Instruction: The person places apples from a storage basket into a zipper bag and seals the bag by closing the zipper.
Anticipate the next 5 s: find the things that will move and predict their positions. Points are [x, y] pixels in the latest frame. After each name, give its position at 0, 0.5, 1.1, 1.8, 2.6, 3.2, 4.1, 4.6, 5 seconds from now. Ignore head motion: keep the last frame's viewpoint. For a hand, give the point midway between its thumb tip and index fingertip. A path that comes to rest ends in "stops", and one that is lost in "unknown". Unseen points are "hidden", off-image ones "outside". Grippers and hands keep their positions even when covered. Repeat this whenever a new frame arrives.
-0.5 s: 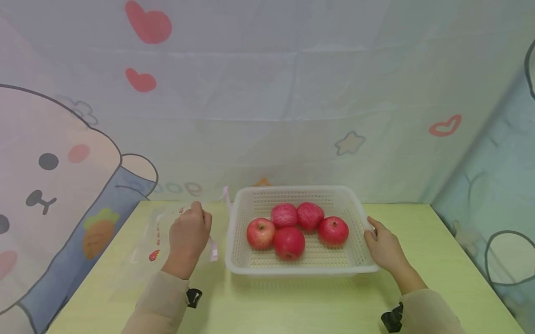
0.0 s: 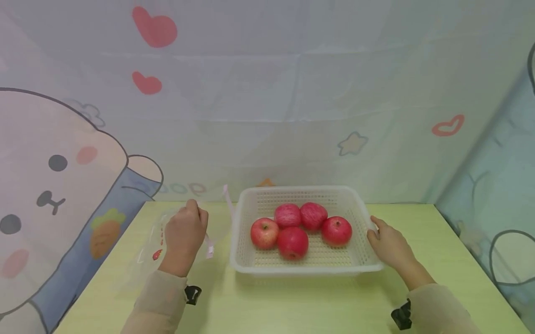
clear plastic zipper bag: [171, 239] [167, 236] [175, 238] [179, 238] [181, 239] stops
left hand: [198, 211] [191, 208] [204, 205] [209, 203] [210, 210] [213, 213] stops
right hand: [362, 220] [362, 222] [360, 223] [347, 220] [334, 217] [330, 217] [326, 219] stops

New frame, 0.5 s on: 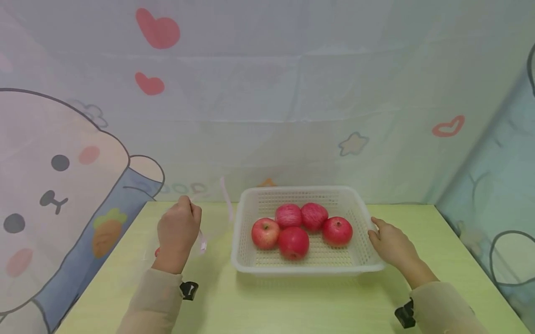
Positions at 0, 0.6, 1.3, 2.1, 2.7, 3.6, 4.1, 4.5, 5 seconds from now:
clear plastic zipper bag: [169, 236] [177, 238] [181, 238] [183, 238] stops
left hand: [192, 208] [206, 205] [210, 203] [212, 210] [215, 213] [218, 212] stops
right hand: [363, 222] [361, 223] [347, 220] [335, 217] [330, 218] [327, 220] [327, 221] [326, 222] [326, 228]

